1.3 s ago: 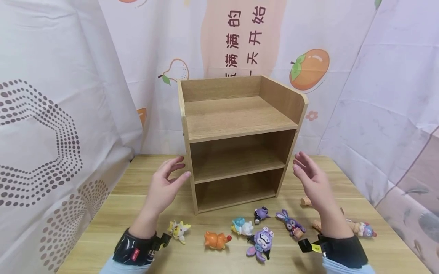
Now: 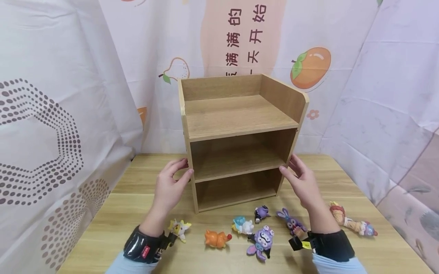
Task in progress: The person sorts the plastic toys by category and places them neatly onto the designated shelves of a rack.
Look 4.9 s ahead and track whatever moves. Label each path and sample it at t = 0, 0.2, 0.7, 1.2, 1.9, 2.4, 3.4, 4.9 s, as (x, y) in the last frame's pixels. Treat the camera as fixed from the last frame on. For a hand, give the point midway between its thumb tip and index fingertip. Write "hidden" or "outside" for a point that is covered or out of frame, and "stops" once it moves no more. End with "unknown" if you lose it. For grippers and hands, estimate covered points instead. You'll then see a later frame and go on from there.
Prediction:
wooden three-tier rack: (240, 142) (240, 143) (242, 142) (245, 140) (244, 138) (244, 138) (252, 137) (251, 136)
left hand: (193, 166) (194, 166) (193, 166) (194, 162) (194, 155) (194, 153) (202, 152) (202, 161)
right hand: (290, 160) (289, 160) (292, 161) (295, 163) (297, 165) (296, 165) (300, 162) (303, 163)

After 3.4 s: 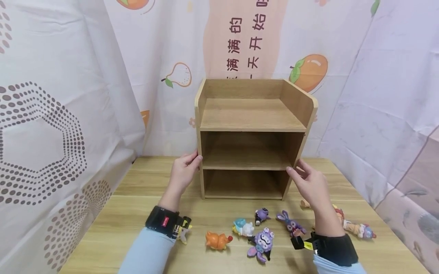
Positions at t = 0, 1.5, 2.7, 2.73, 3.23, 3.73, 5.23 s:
right hand: (299, 164) (302, 165) (333, 168) (334, 168) (348, 187) (346, 201) (342, 219)

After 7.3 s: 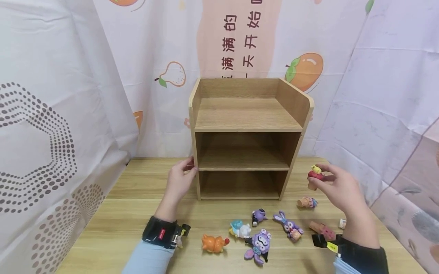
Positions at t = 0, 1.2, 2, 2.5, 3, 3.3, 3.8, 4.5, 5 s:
red and yellow ice cream cone toy: (315, 177) (288, 174) (281, 180) (277, 184) (277, 163) (283, 147) (287, 128) (287, 115) (284, 114)
right hand: (318, 173) (291, 172) (284, 177) (278, 182) (280, 161) (286, 145) (291, 124) (291, 109) (288, 109)

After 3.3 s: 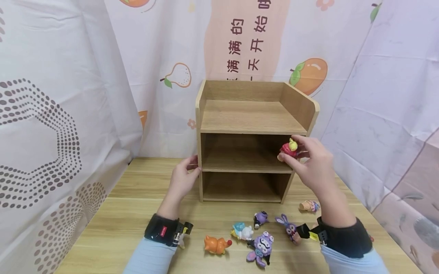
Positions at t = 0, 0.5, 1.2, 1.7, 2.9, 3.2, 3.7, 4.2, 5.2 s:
red and yellow ice cream cone toy: (289, 150) (293, 131) (293, 118) (289, 117) (287, 116) stops
right hand: (291, 148) (297, 127) (297, 113) (294, 112) (293, 115) stops

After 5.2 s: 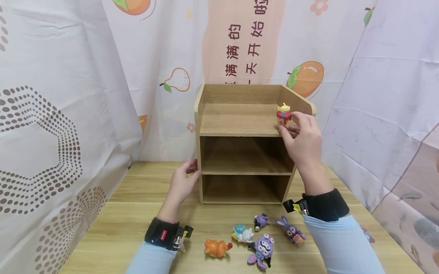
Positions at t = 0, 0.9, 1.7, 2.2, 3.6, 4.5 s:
right hand: (291, 120) (299, 153) (313, 175) (319, 189) (317, 210) (317, 212)

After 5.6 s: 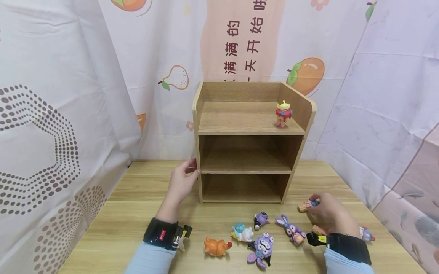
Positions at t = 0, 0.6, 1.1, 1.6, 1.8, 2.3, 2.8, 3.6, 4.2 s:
blue and pink ice cream cone toy: (309, 205) (311, 201) (313, 195) (314, 189) (312, 188) (311, 186) (309, 183) (302, 180) (291, 175)
right hand: (316, 209) (315, 202) (317, 195) (317, 189) (317, 187) (315, 186) (315, 183) (308, 180) (298, 174)

